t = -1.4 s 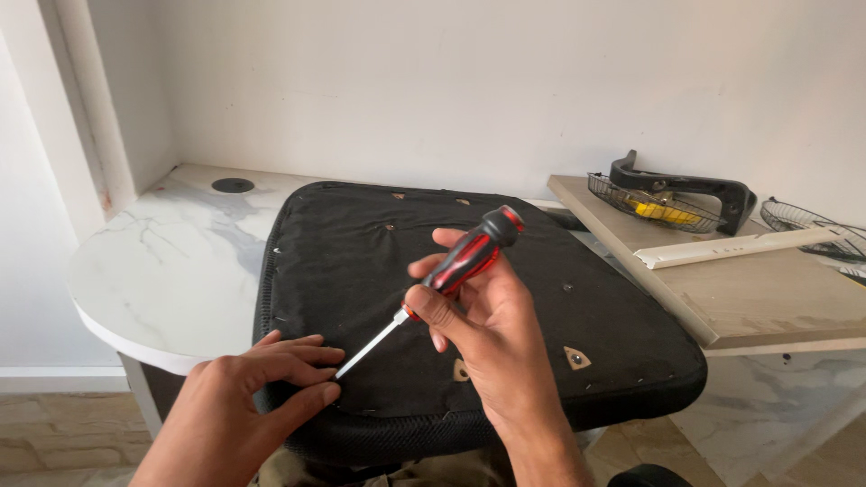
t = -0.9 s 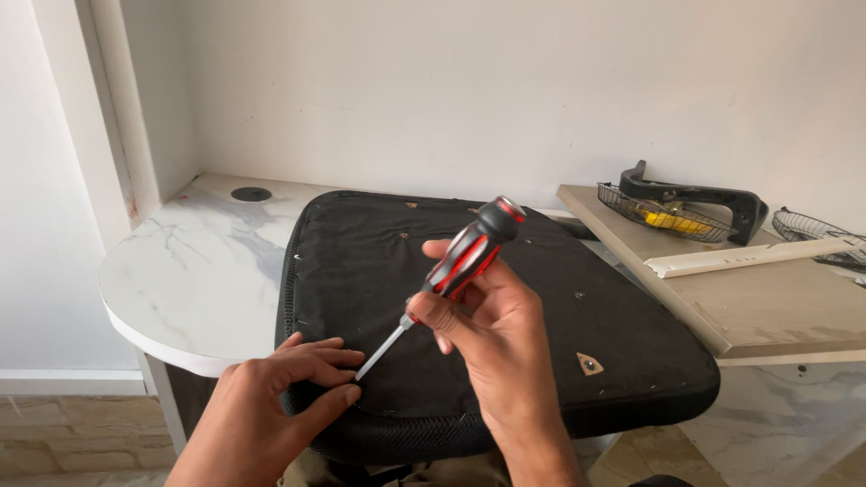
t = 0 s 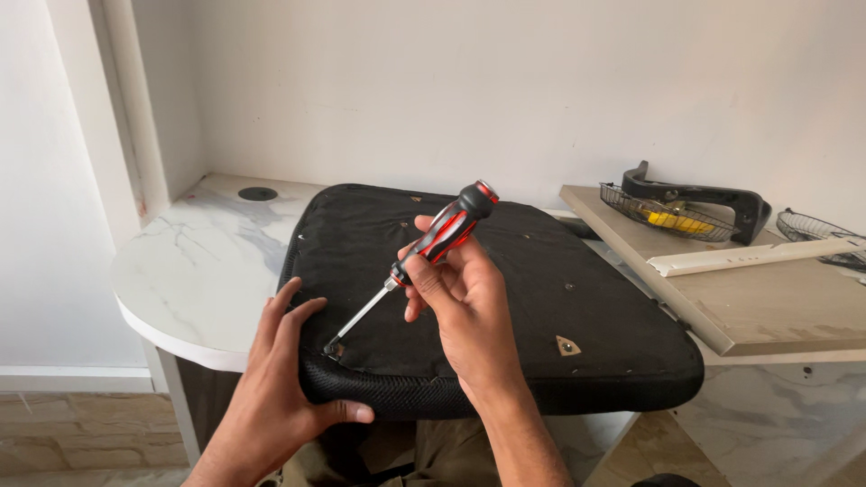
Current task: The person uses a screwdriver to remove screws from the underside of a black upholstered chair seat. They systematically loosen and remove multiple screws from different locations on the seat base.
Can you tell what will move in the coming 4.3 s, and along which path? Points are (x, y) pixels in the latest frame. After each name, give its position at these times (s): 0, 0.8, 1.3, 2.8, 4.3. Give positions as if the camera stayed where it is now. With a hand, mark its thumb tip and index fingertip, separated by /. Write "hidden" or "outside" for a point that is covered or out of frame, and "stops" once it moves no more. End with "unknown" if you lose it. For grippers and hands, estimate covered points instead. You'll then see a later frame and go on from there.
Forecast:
red and black screwdriver: (428, 252) (732, 374) (694, 394) (564, 233) (493, 227)
black upholstered chair seat: (474, 295) (455, 291) (457, 303) (436, 262) (436, 262)
left hand: (375, 417)/(320, 297) (304, 265)/(268, 295) (299, 282)/(282, 307) (421, 340)/(427, 329) (440, 336)/(427, 335)
right hand: (412, 258)/(416, 221) (694, 349)/(724, 391) (688, 352)/(690, 368) (558, 213)/(547, 201) (463, 239)/(479, 194)

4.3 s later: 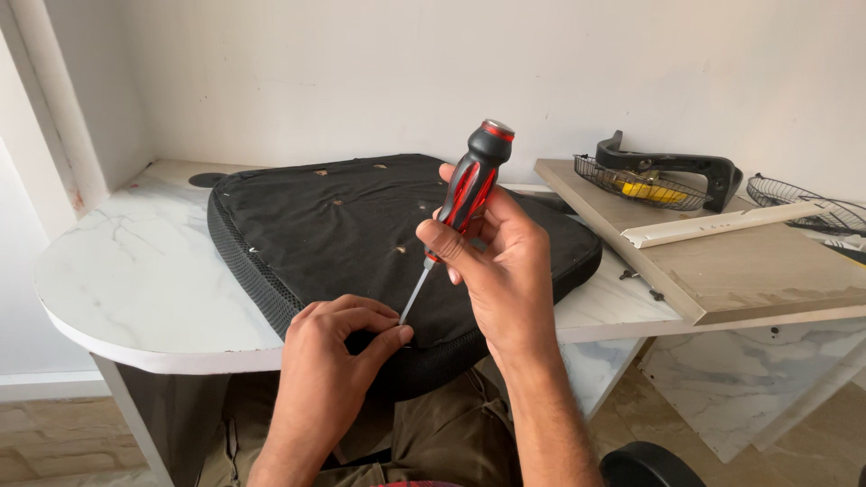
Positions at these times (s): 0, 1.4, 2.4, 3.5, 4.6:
right hand: (421, 227)/(440, 175) (430, 236)/(440, 202) (430, 245)/(441, 209) stops

